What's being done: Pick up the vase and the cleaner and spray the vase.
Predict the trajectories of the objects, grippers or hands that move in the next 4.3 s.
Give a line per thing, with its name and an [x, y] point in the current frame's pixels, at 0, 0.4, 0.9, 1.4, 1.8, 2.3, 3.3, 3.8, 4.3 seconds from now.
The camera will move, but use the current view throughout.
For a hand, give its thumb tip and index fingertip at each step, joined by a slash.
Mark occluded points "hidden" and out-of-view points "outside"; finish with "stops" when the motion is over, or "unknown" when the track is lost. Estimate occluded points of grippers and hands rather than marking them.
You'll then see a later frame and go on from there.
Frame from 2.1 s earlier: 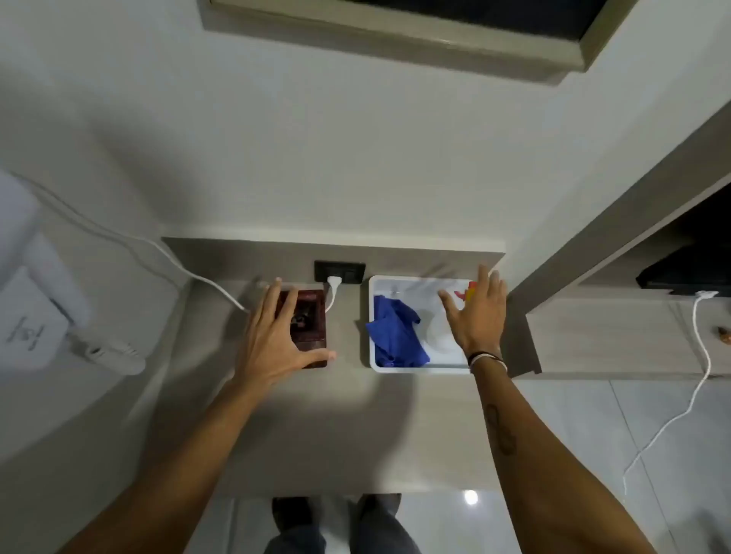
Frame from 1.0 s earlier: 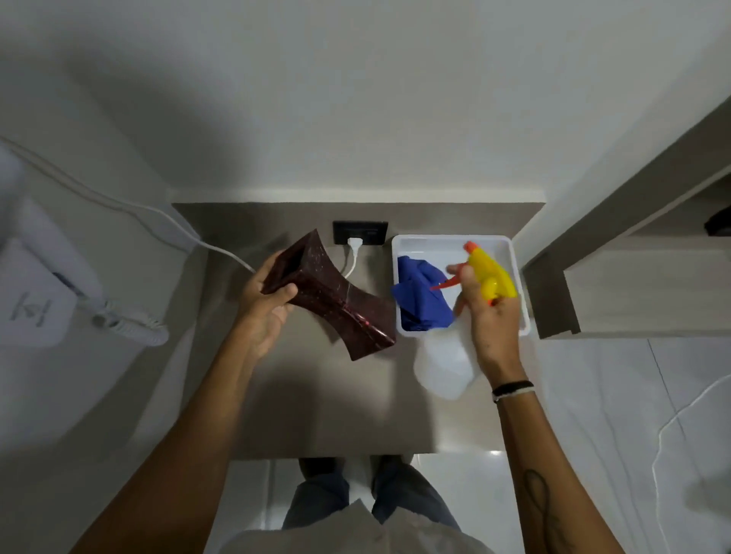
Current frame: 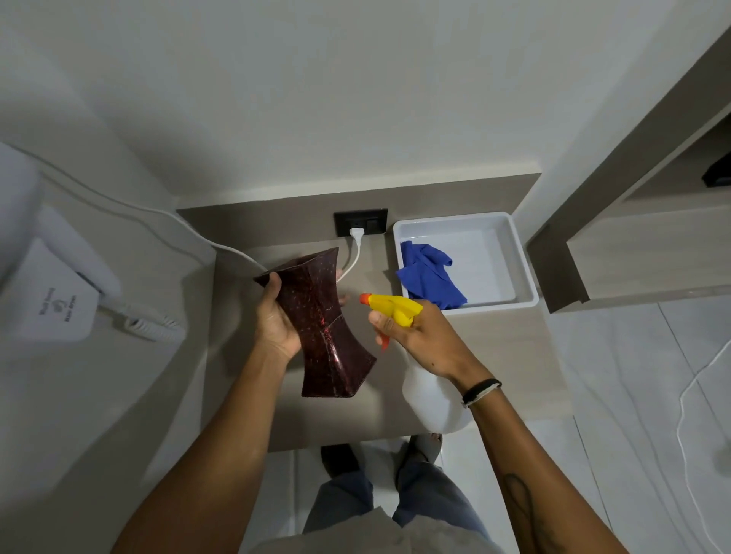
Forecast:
dark red hourglass vase: [321, 326] [319, 316] [328, 313] [329, 313] [322, 308] [324, 306] [322, 321] [323, 319] [333, 309]
spray bottle with yellow trigger head: [425, 363] [428, 365] [411, 340] [415, 353] [403, 354] [406, 366] [397, 372] [407, 378] [485, 310]
left hand: [296, 271]/[322, 269] [263, 266]/[329, 270] [311, 265]/[325, 264] [311, 279]/[311, 273] [319, 285]/[289, 275] [321, 291]/[286, 280] [322, 307]/[297, 292] [324, 295]/[295, 295] [347, 321]/[314, 278]
right hand: [371, 313]/[361, 294] [375, 321]/[368, 300] [359, 296]/[362, 292] [366, 306]/[369, 301] [350, 316]/[356, 308] [360, 328]/[371, 326] [353, 340]/[367, 338] [364, 347]/[372, 334] [462, 273]/[467, 257]

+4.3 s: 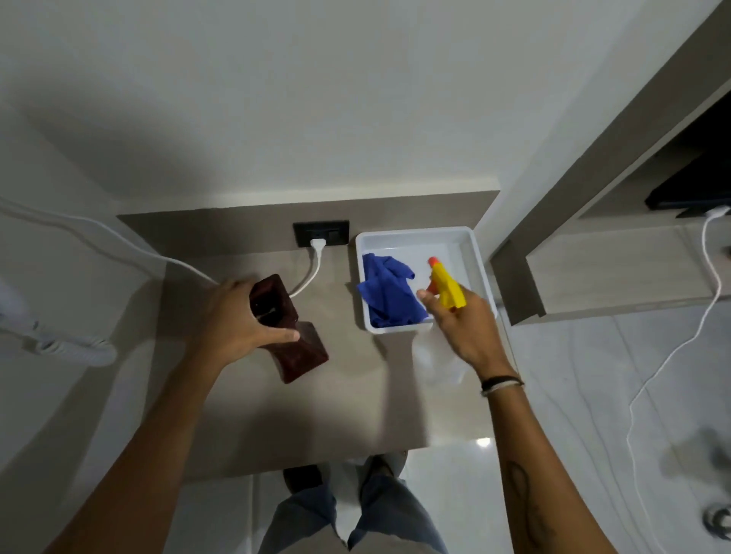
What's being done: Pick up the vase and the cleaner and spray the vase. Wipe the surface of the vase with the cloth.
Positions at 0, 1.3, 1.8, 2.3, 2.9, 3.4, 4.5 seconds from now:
dark red hourglass vase: [287, 324] [297, 319] [290, 323] [266, 330] [259, 329] [255, 334] [279, 364]
spray bottle with yellow trigger head: [443, 326] [457, 278] stops
blue cloth: [389, 291] [389, 291] [382, 291] [293, 357] [279, 339] [262, 363] [339, 361]
left hand: [300, 338]/[267, 291] [313, 350]/[280, 286] [294, 353]/[267, 289] [264, 363]/[248, 298] [258, 361]/[244, 297] [266, 365]/[262, 301] [253, 331]/[238, 307]
right hand: [419, 289]/[426, 272] [376, 285]/[382, 257] [391, 274]/[391, 257] [321, 335]/[320, 298] [287, 346]/[279, 305] [277, 340]/[273, 301] [360, 330]/[357, 318]

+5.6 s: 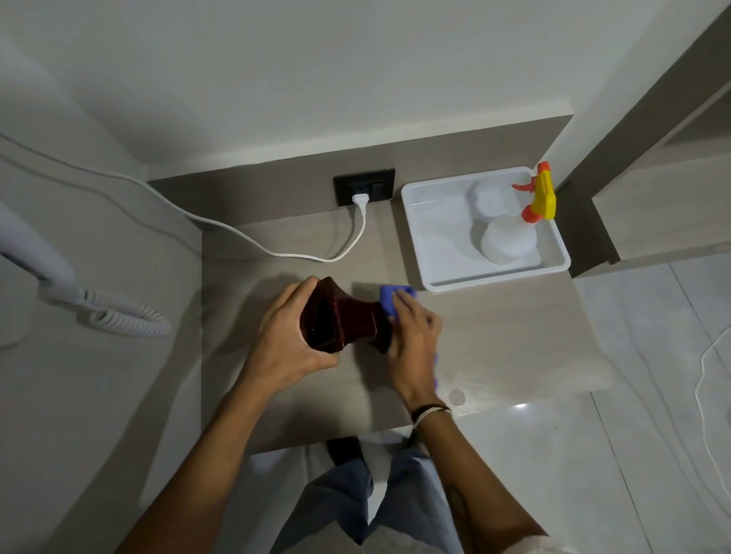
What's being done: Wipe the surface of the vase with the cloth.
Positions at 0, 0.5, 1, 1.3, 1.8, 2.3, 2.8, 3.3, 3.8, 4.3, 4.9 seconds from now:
dark red hourglass vase: [345, 319] [324, 322] [341, 323] [332, 317] [320, 319] [370, 321] [327, 324] [339, 324] [382, 333] [329, 326] [347, 316]
blue cloth: [396, 303] [335, 313] [410, 344] [396, 341] [355, 334] [299, 312] [342, 330] [399, 350] [314, 338] [347, 343] [415, 341]
left hand: [340, 356]/[324, 283] [328, 361]/[318, 288] [322, 344]/[298, 286] [327, 356]/[281, 265] [323, 353]/[298, 301] [321, 364]/[300, 306] [321, 361]/[296, 305] [326, 323]/[286, 261] [332, 351]/[310, 301] [320, 368]/[298, 293] [334, 347]/[312, 271]
right hand: [397, 329]/[393, 291] [342, 328]/[335, 289] [428, 311]/[419, 305] [412, 305]/[399, 305] [368, 302]/[367, 279] [311, 337]/[298, 292] [351, 323]/[343, 284] [412, 314]/[396, 311] [323, 339]/[315, 297] [353, 327]/[350, 302] [424, 317]/[414, 301]

